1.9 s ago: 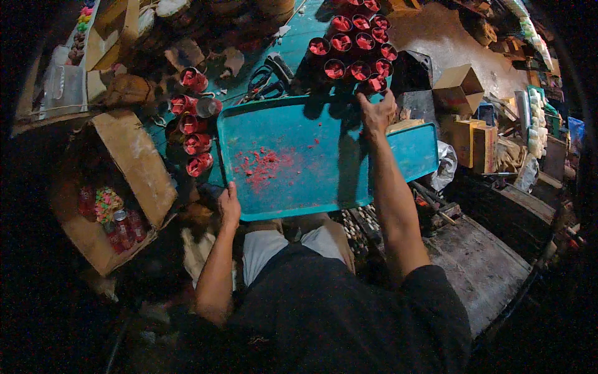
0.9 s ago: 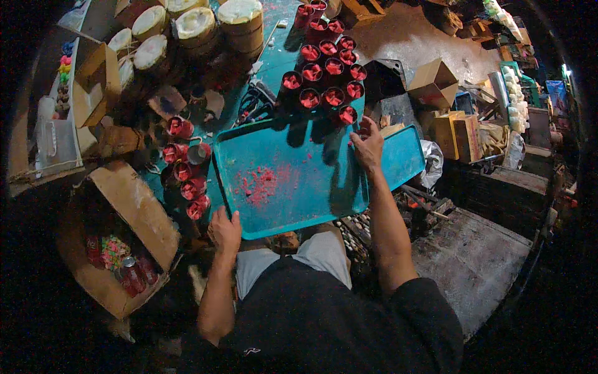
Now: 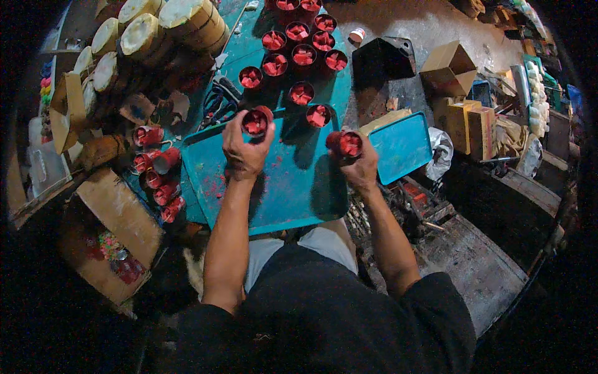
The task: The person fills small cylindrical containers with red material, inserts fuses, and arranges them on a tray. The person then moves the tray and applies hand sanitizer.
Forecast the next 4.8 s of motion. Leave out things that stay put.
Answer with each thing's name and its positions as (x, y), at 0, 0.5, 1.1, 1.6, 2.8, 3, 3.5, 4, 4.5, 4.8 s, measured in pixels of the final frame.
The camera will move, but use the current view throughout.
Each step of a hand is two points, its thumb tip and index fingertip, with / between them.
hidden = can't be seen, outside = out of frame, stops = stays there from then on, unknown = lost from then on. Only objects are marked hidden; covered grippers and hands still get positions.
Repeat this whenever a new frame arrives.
red filled can: (348, 144) (283, 130) (281, 123) stops
red filled can: (301, 93) (301, 93) (301, 93) (301, 93) (326, 157) (311, 156) (316, 152) stops
red filled can: (250, 78) (250, 78) (250, 78) (250, 78) (236, 176) (279, 166) (288, 157) stops
red filled can: (275, 65) (275, 65) (275, 65) (275, 65) (275, 65) (275, 65) (275, 65) (275, 63) (269, 68) (258, 71)
red filled can: (335, 61) (335, 61) (335, 61) (335, 61) (335, 61) (335, 61) (335, 61) (336, 61) (328, 81) (340, 78)
left hand: (272, 126)/(246, 112) (267, 140)/(244, 121) (268, 138)/(246, 117) (267, 135)/(249, 115) (249, 179)/(232, 155) (290, 170)/(274, 148) (293, 164)/(279, 145) (281, 77)/(266, 50) (278, 80)/(265, 56) (268, 82)/(254, 57)
right hand: (329, 150)/(346, 131) (280, 139)/(298, 118) (290, 153)/(303, 132) (314, 133)/(324, 108) (325, 171)/(338, 140) (310, 167)/(323, 139) (314, 167)/(336, 129) (330, 79)/(346, 58) (321, 94)/(333, 72) (334, 96)/(344, 68)

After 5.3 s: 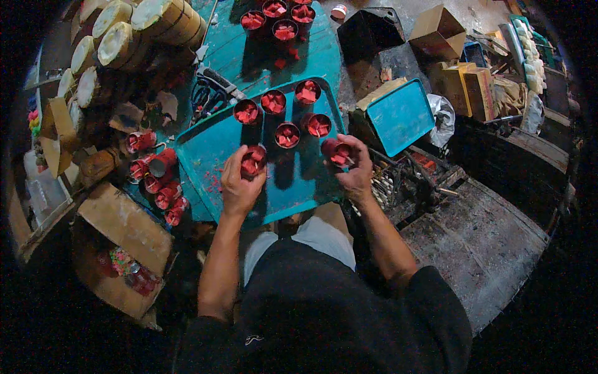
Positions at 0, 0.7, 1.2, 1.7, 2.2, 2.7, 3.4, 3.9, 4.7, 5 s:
red filled can: (338, 153) (330, 151) (330, 151) (330, 151) (330, 151) (330, 151) (330, 151) (330, 151) (326, 151) (326, 146)
left hand: (261, 168)/(245, 146) (260, 94)/(250, 78) (274, 68)/(261, 66) (320, 175)/(313, 163) (334, 160)/(333, 152) (321, 156)/(325, 144) (318, 154)/(324, 145) (321, 153)/(324, 143) (297, 173)/(290, 161) (266, 157)/(242, 147)
right hand: (325, 164)/(343, 136) (301, 64)/(308, 52) (312, 51)/(313, 52) (307, 49)/(312, 45) (346, 159)/(346, 160) (331, 158)/(335, 154) (331, 164)/(332, 152) (330, 159)/(333, 148) (321, 163)/(329, 135) (321, 153)/(328, 127)

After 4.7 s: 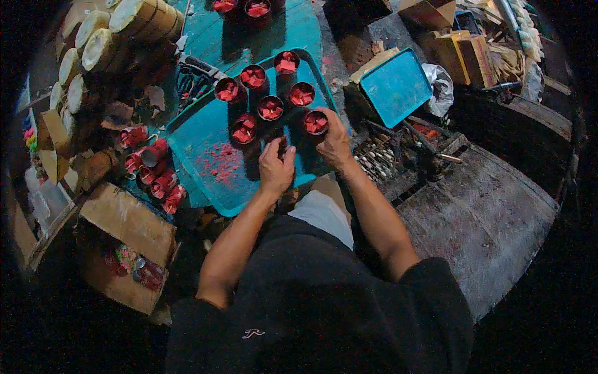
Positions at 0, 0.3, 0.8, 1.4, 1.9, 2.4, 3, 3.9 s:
large teal tray: (252, 136) (252, 136) (250, 138) (252, 134) (255, 131) (255, 132) (265, 129) (256, 126)
red filled can: (244, 130) (243, 130) (311, 149) (316, 134) (322, 126) stops
red filled can: (316, 122) (315, 118) (312, 103) stops
left hand: (291, 149)/(282, 138) (257, 136)/(232, 129) (313, 154)/(299, 132) (308, 142)/(295, 120) (319, 130)/(308, 117) (306, 136)/(302, 119) (203, 73)/(191, 65) (173, 85)/(171, 70)
right hand: (315, 136)/(320, 107) (314, 127)/(318, 100) (336, 145)/(345, 130) (340, 116)/(341, 105) (348, 103)/(349, 95) (348, 104)/(348, 96) (350, 113)/(349, 105) (342, 110)/(341, 102)

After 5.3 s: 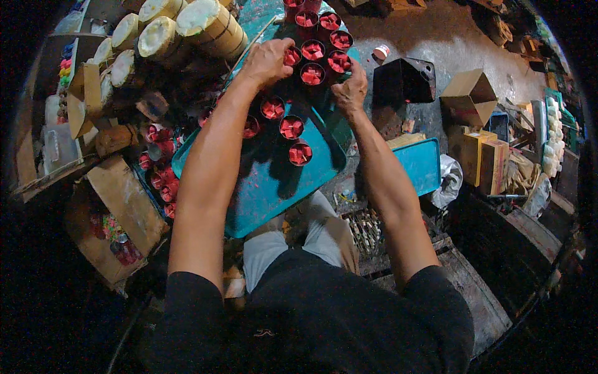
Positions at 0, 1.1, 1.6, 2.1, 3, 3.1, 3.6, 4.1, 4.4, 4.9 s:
red filled can: (300, 153) (300, 153) (310, 145) stops
red filled can: (313, 75) (313, 75) (313, 75) (313, 75) (313, 75) (313, 75) (313, 75) (279, 91) (241, 162) (271, 144)
red filled can: (339, 63) (301, 171) (301, 171) (300, 173) (322, 167) stops
red filled can: (291, 56) (264, 151) (272, 146) (277, 143) (309, 176) (309, 181) (305, 184) stops
red filled can: (341, 40) (341, 40) (341, 40) (341, 40) (341, 40) (341, 40) (360, 56) (353, 130) (275, 170) (281, 165)
left hand: (288, 69)/(289, 43) (273, 158)/(257, 138) (281, 152)/(265, 133) (283, 151)/(267, 131) (306, 184)/(297, 162) (301, 186)/(293, 167) (325, 89)/(301, 71) (288, 105)/(267, 88) (251, 172)/(238, 146) (273, 155)/(257, 134)
right hand: (330, 78)/(345, 58) (321, 171)/(324, 149) (315, 154)/(318, 128) (303, 180)/(312, 158) (353, 108)/(367, 87) (345, 86)/(360, 59) (352, 71)/(364, 46) (351, 150)/(362, 110) (287, 176)/(278, 153) (287, 168)/(282, 150)

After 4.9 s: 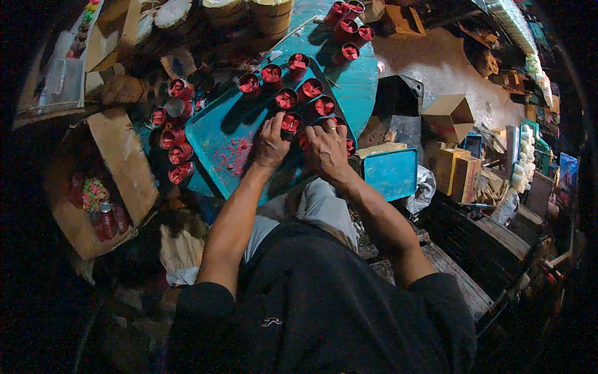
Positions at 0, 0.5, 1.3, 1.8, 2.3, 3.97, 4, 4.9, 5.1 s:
red filled can: (349, 52) (349, 52) (275, 82) (231, 106) stops
red filled can: (365, 34) (365, 34) (381, 91) (260, 112) stops
red filled can: (348, 26) (348, 26) (348, 26) (348, 26) (348, 26) (276, 134) stops
red filled can: (355, 7) (355, 7) (355, 7) (355, 7) (355, 7) (355, 7) (355, 7) (347, 13) (365, 29)
left hand: (289, 134)/(281, 112) (287, 124)/(275, 106) (321, 92)/(315, 66) (242, 115)/(228, 93) (244, 119)/(220, 94) (255, 179)/(242, 162) (261, 177)/(247, 159) (328, 81)/(313, 57) (344, 28)/(326, 5)
right hand: (308, 145)/(307, 128) (370, 58)/(377, 34) (378, 110)/(386, 83) (274, 114)/(260, 96) (321, 66)/(333, 43) (291, 134)/(276, 117) (291, 136)/(276, 117) (338, 18)/(338, 9) (365, 30)/(365, 23)

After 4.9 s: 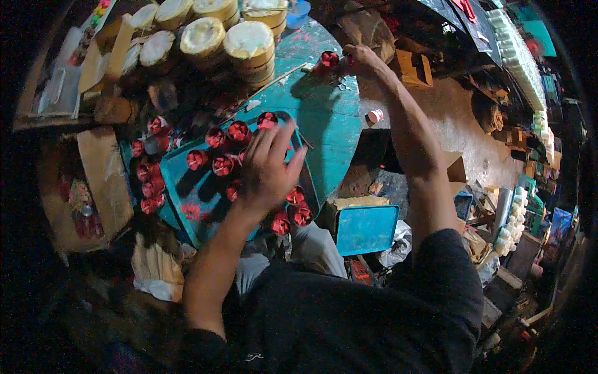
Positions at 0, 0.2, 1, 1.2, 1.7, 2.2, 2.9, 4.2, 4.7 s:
large teal tray: (232, 185) (232, 185) (232, 185) (232, 185) (232, 185) (232, 185) (236, 188) (215, 190) (215, 190)
red filled can: (329, 60) (340, 59) (214, 222) (217, 231) (242, 213) stops
red filled can: (350, 61) (361, 86) (286, 233) (246, 240) (258, 226) (253, 235) stops
left hand: (295, 150)/(283, 122) (340, 81)/(326, 50) (224, 220)/(215, 190) (227, 229)/(221, 209) (251, 212)/(241, 191) (244, 209)/(244, 188) (235, 193)/(238, 165) (182, 210)/(159, 203) (166, 205)/(151, 199)
right hand: (339, 65)/(343, 54) (362, 87)/(365, 77) (299, 243)/(293, 222) (256, 247)/(253, 230) (255, 235)/(273, 220) (276, 214)/(281, 195) (276, 204)/(281, 190) (215, 228)/(216, 214) (167, 183)/(168, 163)

